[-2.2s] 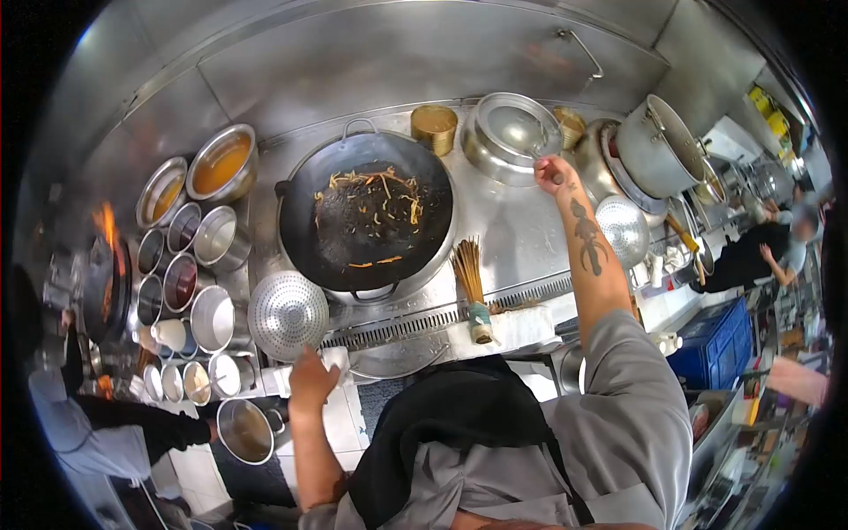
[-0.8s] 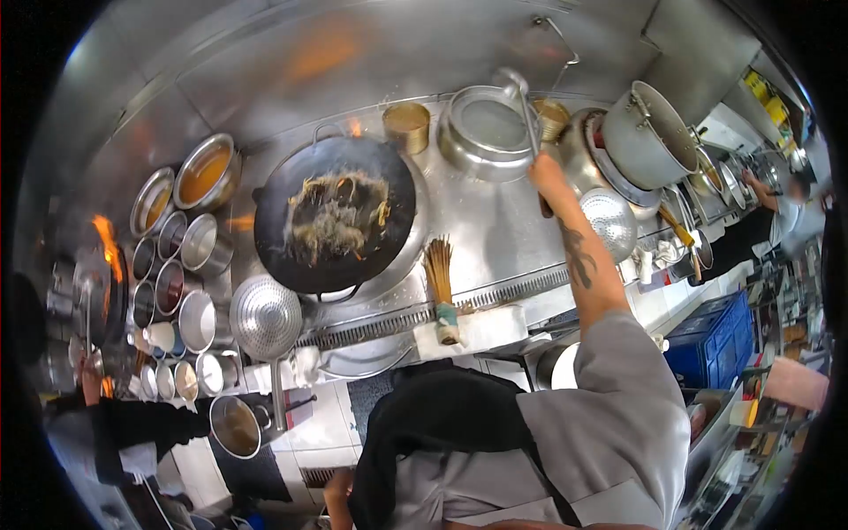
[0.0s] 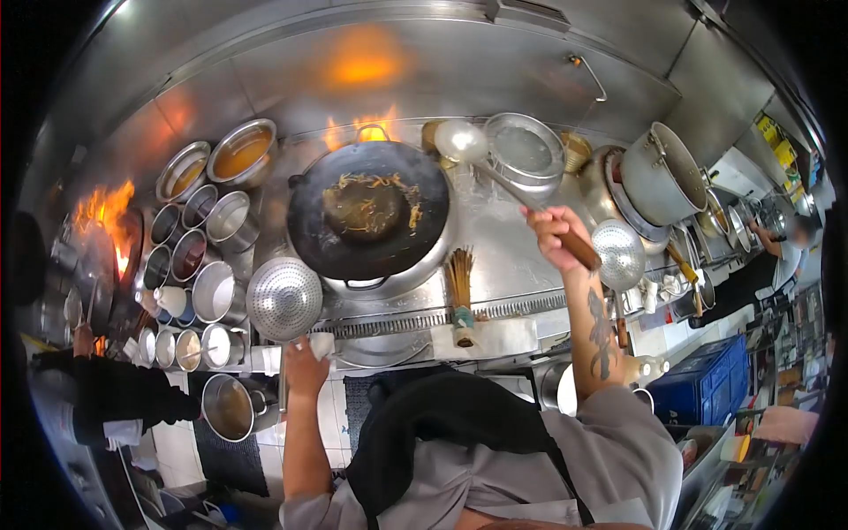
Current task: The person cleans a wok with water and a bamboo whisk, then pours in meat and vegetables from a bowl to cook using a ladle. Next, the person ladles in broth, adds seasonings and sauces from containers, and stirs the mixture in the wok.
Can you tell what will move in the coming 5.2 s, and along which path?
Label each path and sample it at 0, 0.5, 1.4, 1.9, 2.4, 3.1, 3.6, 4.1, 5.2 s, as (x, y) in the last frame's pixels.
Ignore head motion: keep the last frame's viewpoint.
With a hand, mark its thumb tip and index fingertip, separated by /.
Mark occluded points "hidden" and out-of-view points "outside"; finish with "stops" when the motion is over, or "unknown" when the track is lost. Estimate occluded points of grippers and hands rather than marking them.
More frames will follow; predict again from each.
long metal ladle with wooden handle: (504, 184) (405, 213) (421, 213) (511, 262) (488, 276) stops
bamboo whisk with green band: (461, 295) (461, 295) (461, 295) (461, 295) (478, 284) (358, 245) (327, 219) (325, 231) (403, 204)
crumpled white cloth: (321, 346) (322, 347) (308, 340) (302, 345) (316, 341) (292, 399) (273, 452) (256, 441) (351, 289)
left hand: (322, 359)/(300, 334) (327, 357)/(304, 329) (314, 349)/(301, 333) (307, 347)/(310, 339) (320, 336)/(327, 328) (296, 397)/(292, 385) (273, 449)/(269, 440) (255, 440)/(253, 426) (358, 284)/(355, 284)
right hand: (553, 212)/(528, 209) (427, 246)/(426, 246) (441, 279)/(436, 261) (521, 322)/(523, 308) (484, 300)/(481, 305) (385, 251)/(384, 238) (341, 224)/(353, 219) (338, 242)/(352, 238) (416, 217)/(424, 205)

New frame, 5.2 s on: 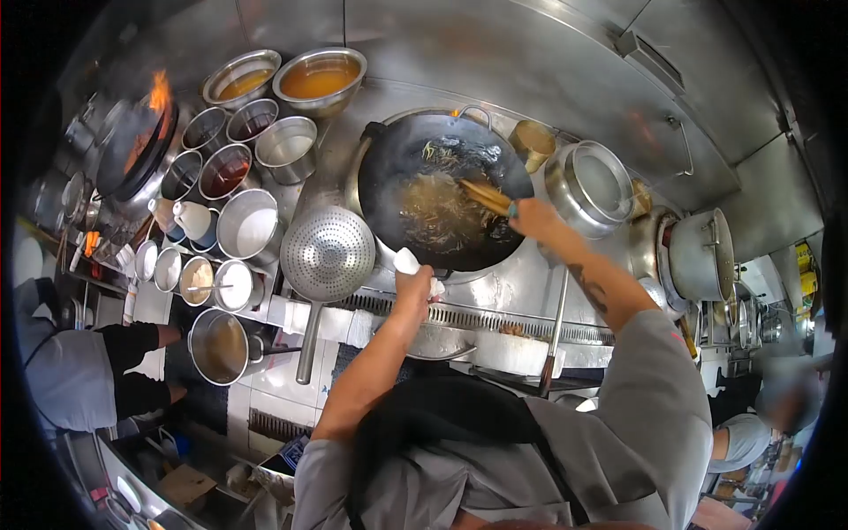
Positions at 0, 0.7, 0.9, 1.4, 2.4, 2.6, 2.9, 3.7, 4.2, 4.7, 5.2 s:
bamboo whisk with green band: (494, 200) (498, 229) (488, 225) (463, 168) (489, 218) (469, 169) (423, 232) (493, 201) (457, 184) (459, 192) (428, 224)
crumpled white cloth: (416, 270) (419, 270) (419, 270) (400, 311) (292, 389) (291, 396) (294, 402) (288, 391) (289, 397) (294, 391) (415, 290)
left hand: (431, 269)/(425, 267) (432, 269)/(427, 266) (432, 267)/(425, 264) (414, 300)/(411, 303) (286, 382)/(299, 374) (282, 392)/(296, 384) (284, 398)/(299, 388) (278, 387)/(295, 375) (281, 392)/(296, 380) (283, 387)/(298, 376) (409, 266)/(427, 282)
right hand: (508, 220)/(518, 210) (517, 250)/(529, 239) (515, 234)/(526, 226) (478, 178)/(490, 174) (512, 233)/(525, 221) (481, 186)/(493, 180) (450, 252)/(460, 243) (507, 217)/(516, 208) (469, 201)/(483, 196) (477, 209)/(486, 205) (452, 245)/(460, 234)

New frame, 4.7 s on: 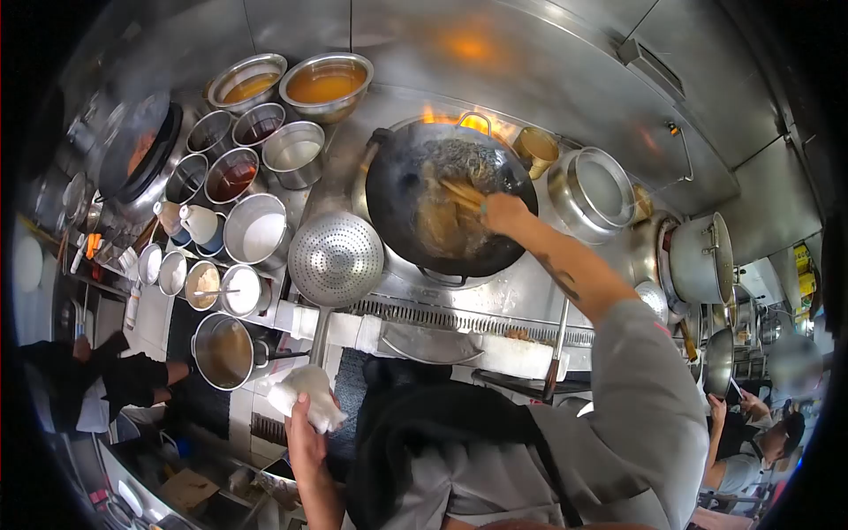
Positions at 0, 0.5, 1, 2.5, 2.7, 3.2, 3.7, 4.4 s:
bamboo whisk with green band: (469, 199) (439, 229) (511, 204) (497, 173) (498, 203) (458, 173) (442, 198) (501, 198)
crumpled white cloth: (307, 396) (425, 296) (434, 279) (432, 278) (432, 277) (428, 275) (404, 331) (366, 373)
left hand: (297, 393)/(310, 381) (419, 272)/(436, 288) (448, 273)/(441, 272) (448, 278)/(442, 276) (447, 278)/(440, 276) (448, 275)/(440, 275) (406, 312)/(412, 320) (351, 352)/(370, 356)
right hand: (484, 216)/(493, 211) (461, 251)/(469, 241) (528, 225)/(535, 221) (512, 197)/(522, 191) (515, 216)/(523, 212) (470, 190)/(476, 194) (452, 218)/(458, 215) (516, 216)/(525, 210)

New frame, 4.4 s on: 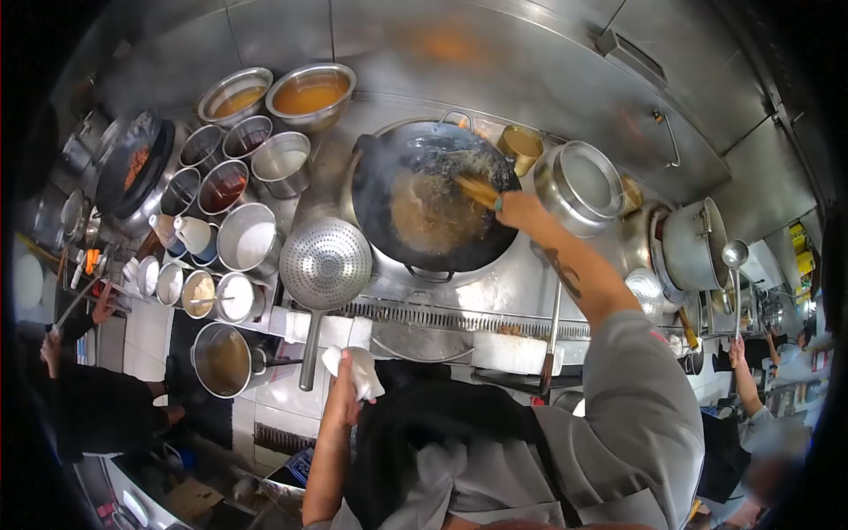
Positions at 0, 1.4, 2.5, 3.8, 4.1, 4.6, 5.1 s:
bamboo whisk with green band: (484, 195) (452, 181) (415, 223) (457, 202) (586, 248) (600, 335) (526, 315)
crumpled white cloth: (355, 371) (329, 390) (351, 392) (367, 369) (419, 300) (425, 292) (429, 283)
left hand: (340, 351)/(360, 355) (312, 374)/(334, 375) (333, 374)/(356, 378) (344, 347)/(376, 354) (398, 274)/(426, 286) (429, 274)/(440, 285) (416, 258)/(435, 267)
right hand: (499, 211)/(508, 206) (466, 198)/(473, 196) (438, 245)/(445, 237) (476, 220)/(480, 211) (590, 289)/(595, 281) (604, 350)/(596, 355) (538, 322)/(524, 327)

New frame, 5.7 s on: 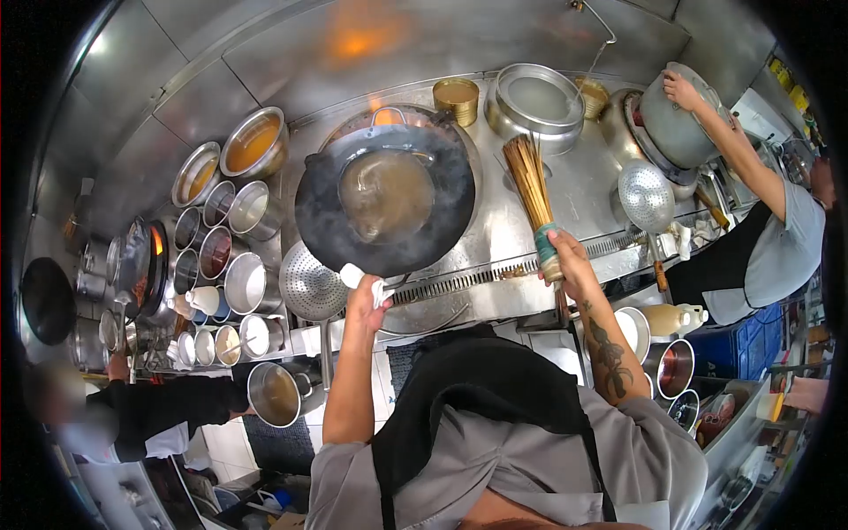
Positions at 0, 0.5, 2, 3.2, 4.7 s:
long metal ladle with wooden handle: (541, 213) (541, 213) (541, 213) (541, 213) (554, 121)
bamboo whisk with green band: (535, 205) (427, 228) (469, 177) (513, 217) (500, 260)
black wok: (384, 200) (385, 202) (404, 169) (380, 199) (391, 180)
crumpled white cloth: (363, 282) (348, 285) (359, 246) (347, 283) (359, 360)
left hand: (377, 274)/(378, 278) (369, 279)/(367, 280) (386, 249)/(353, 231) (362, 273)/(362, 270) (366, 354)/(360, 350)
right hand: (551, 232)/(543, 239) (456, 252)/(449, 249) (481, 220)/(488, 199) (524, 238)/(528, 226) (577, 138)/(578, 141)

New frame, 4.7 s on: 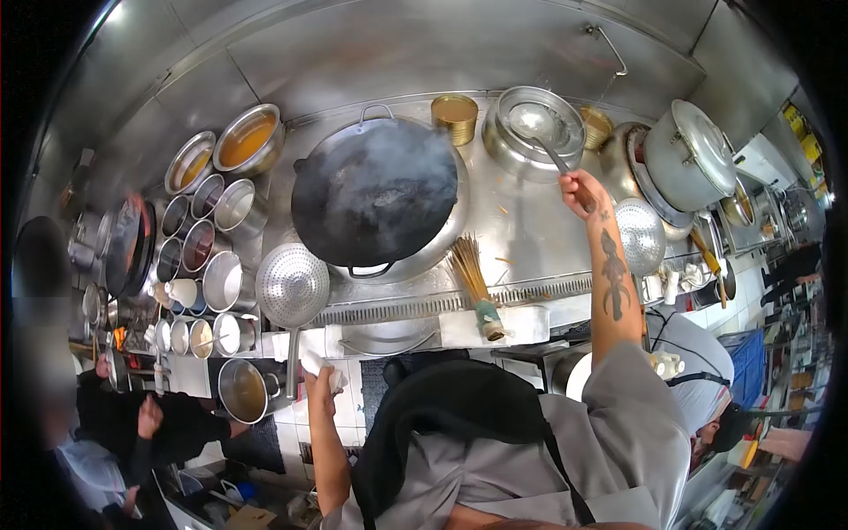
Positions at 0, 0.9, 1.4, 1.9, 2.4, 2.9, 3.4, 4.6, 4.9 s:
long metal ladle with wooden handle: (549, 152) (458, 106) (226, 137) (202, 159) (302, 176) (403, 233) (388, 231) (391, 274) (377, 320)
crumpled white cloth: (323, 372) (335, 332) (330, 332) (327, 339) stops
left hand: (329, 368)/(325, 363) (335, 346)/(305, 325) (323, 353)/(295, 324) (308, 386)/(303, 368) (395, 388)/(393, 376) (487, 374)/(484, 350) (493, 362)/(492, 346) outside outside
right hand: (569, 173)/(570, 177) (503, 165)/(501, 167) (269, 136)/(272, 141) (237, 145)/(239, 148) (387, 182)/(374, 188) (477, 291)/(468, 282) (458, 279)/(457, 277) (431, 268)/(432, 258) (405, 307)/(406, 297)

